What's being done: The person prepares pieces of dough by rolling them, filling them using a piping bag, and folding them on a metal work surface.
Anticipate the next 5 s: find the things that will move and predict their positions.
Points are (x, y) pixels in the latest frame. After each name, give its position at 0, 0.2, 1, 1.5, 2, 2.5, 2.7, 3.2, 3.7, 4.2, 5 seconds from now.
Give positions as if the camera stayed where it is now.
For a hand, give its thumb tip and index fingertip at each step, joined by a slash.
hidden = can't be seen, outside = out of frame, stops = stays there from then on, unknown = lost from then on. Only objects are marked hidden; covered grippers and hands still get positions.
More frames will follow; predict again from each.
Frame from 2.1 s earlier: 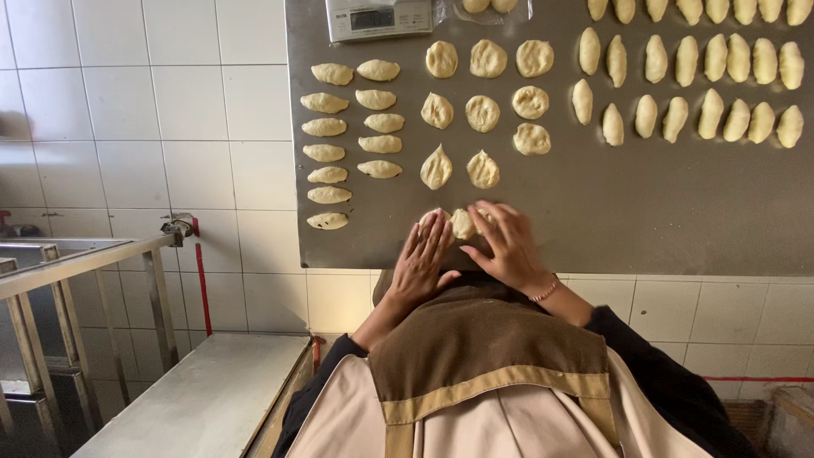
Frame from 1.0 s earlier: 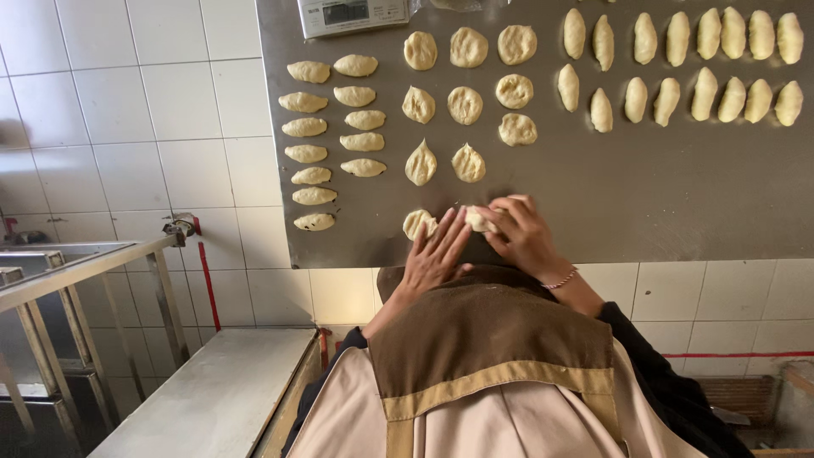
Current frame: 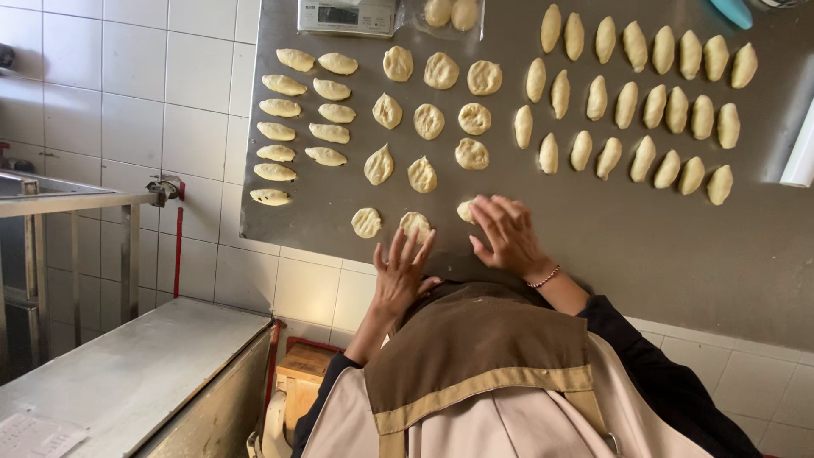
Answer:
clear plastic sheet: (443, 18) (443, 18) (443, 18) outside outside outside outside outside outside outside (631, 131)
left hand: (443, 283)/(432, 236) (475, 271)/(455, 219) (299, 57)/(249, 39) outside (549, 46)/(591, 4) outside outside outside outside outside outside
right hand: (471, 235)/(473, 204) (471, 248)/(467, 211) (469, 18)/outside outside outside outside outside outside/(733, 55) outside (790, 124)/(762, 103) outside

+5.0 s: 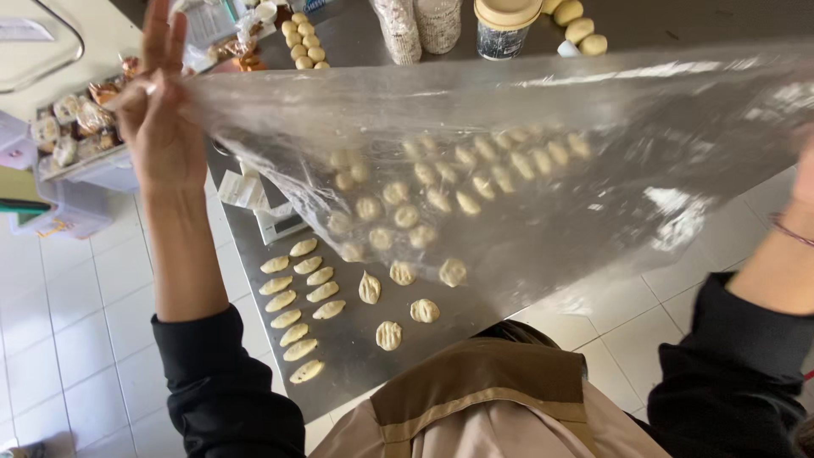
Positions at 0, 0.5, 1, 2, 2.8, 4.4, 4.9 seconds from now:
clear plastic sheet: (496, 159) (473, 110) (483, 178) (625, 61) (614, 40) stops
left hand: (196, 90)/(163, 44) (241, 129)/(183, 35) (276, 145)/(269, 104) outside (451, 182)/(437, 166) (216, 305)/(193, 306) (211, 307)/(166, 325)
right hand: (729, 77)/(785, 62) (685, 128)/(770, 51) (709, 173)/(737, 137) (695, 157)/(690, 169) (580, 21)/outside unknown

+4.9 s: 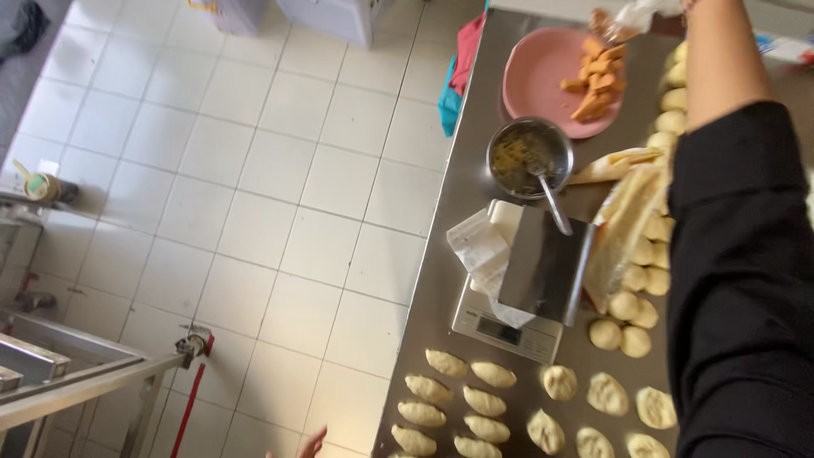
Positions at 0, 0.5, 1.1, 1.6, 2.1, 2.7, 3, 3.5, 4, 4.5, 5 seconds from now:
piping bag with orange filling: hidden (662, 163) (734, 411) outside outside outside outside (690, 445) (772, 402) (737, 408) (717, 408)
left hand: (358, 425)/(298, 411) (743, 421)/(697, 318) outside outside outside outside outside outside outside/(599, 427) outside/(569, 411) (585, 423)/(561, 371)

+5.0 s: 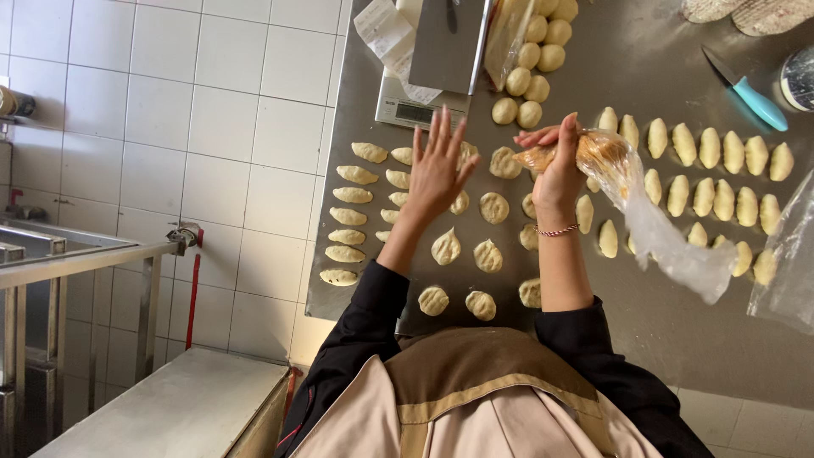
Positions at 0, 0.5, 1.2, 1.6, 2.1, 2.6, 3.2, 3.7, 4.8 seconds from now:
piping bag with orange filling: (610, 163) (560, 171) (541, 146) (540, 145) (587, 159) (577, 152) (562, 166) (595, 226) (610, 169)
left hand: (482, 157)/(463, 116) (628, 206)/(630, 192) (579, 178)/(597, 161) (579, 180)/(600, 153) (630, 203)/(647, 190) (618, 195)/(638, 174) (641, 194)/(637, 182) (708, 266)/(698, 257) (653, 210)/(665, 203)
right hand: (574, 121)/(553, 145) (497, 151)/(505, 158) (522, 109)/(502, 143) (520, 113)/(504, 144) (578, 118)/(549, 150) (570, 115)/(544, 147) (525, 142)/(538, 135) (622, 203)/(609, 201) (606, 128)/(579, 158)

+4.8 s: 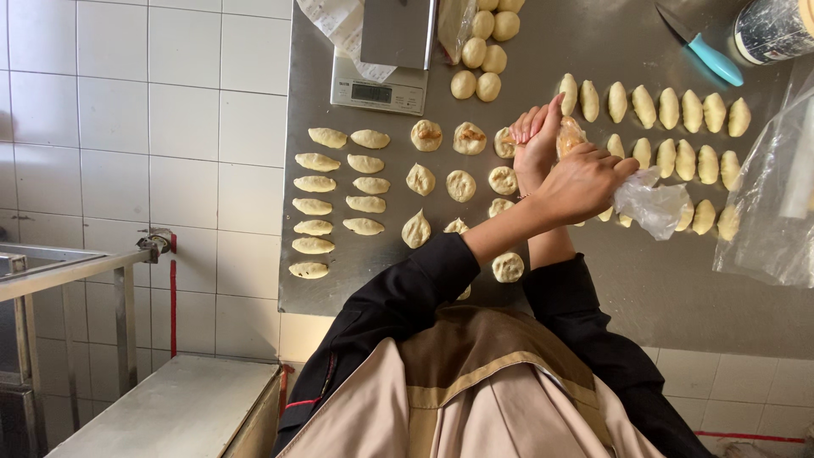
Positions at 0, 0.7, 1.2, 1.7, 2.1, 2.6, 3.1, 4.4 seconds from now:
piping bag with orange filling: (571, 140) (568, 171) (495, 160) (489, 172) (517, 221) (551, 203) (527, 173) (565, 173)
left hand: (616, 178)/(627, 169) (613, 230)/(618, 219) (542, 195)/(556, 177) (557, 199)/(559, 187) (626, 257)/(598, 247) (626, 262)/(615, 247) (570, 206)/(584, 195) (602, 218)/(615, 212)
right hand: (564, 98)/(541, 131) (556, 126)/(529, 146) (485, 121)/(466, 158) (457, 142)/(459, 152) (520, 199)/(514, 202) (535, 160)/(518, 183) (524, 135)/(504, 165) (566, 133)/(539, 163)

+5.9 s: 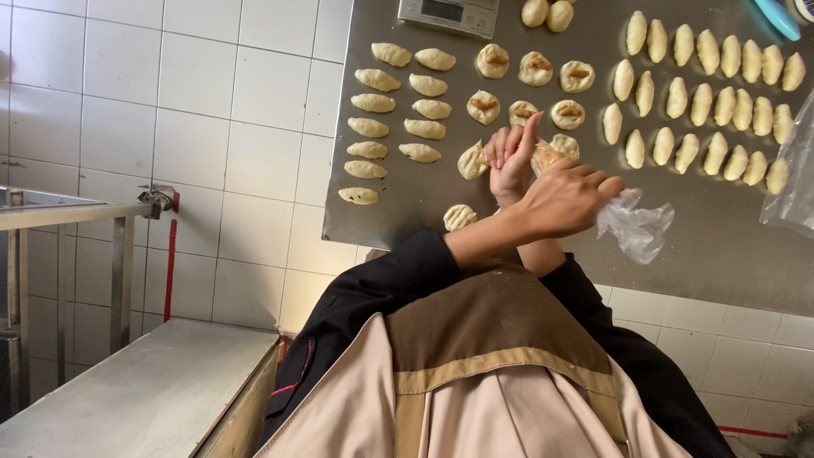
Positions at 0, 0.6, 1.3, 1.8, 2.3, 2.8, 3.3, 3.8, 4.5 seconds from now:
piping bag with orange filling: (547, 159) (540, 164) (561, 168) (556, 167) (574, 175) (606, 202) (620, 191) (593, 163) (591, 171)
left hand: (610, 193)/(610, 190) (603, 190)/(603, 187) (634, 208)/(624, 202) (619, 203)/(620, 197) (664, 234)/(640, 226) (687, 264)/(670, 253) (675, 269)/(669, 258) (631, 208)/(644, 202) (665, 227)/(648, 217)
right hand: (539, 120)/(514, 155) (527, 128)/(508, 159) (548, 126)/(525, 161) (541, 129)/(522, 161) (556, 182)/(582, 141) (610, 186)/(584, 191) (618, 142)/(585, 172) (600, 119)/(566, 151) (578, 122)/(572, 130)

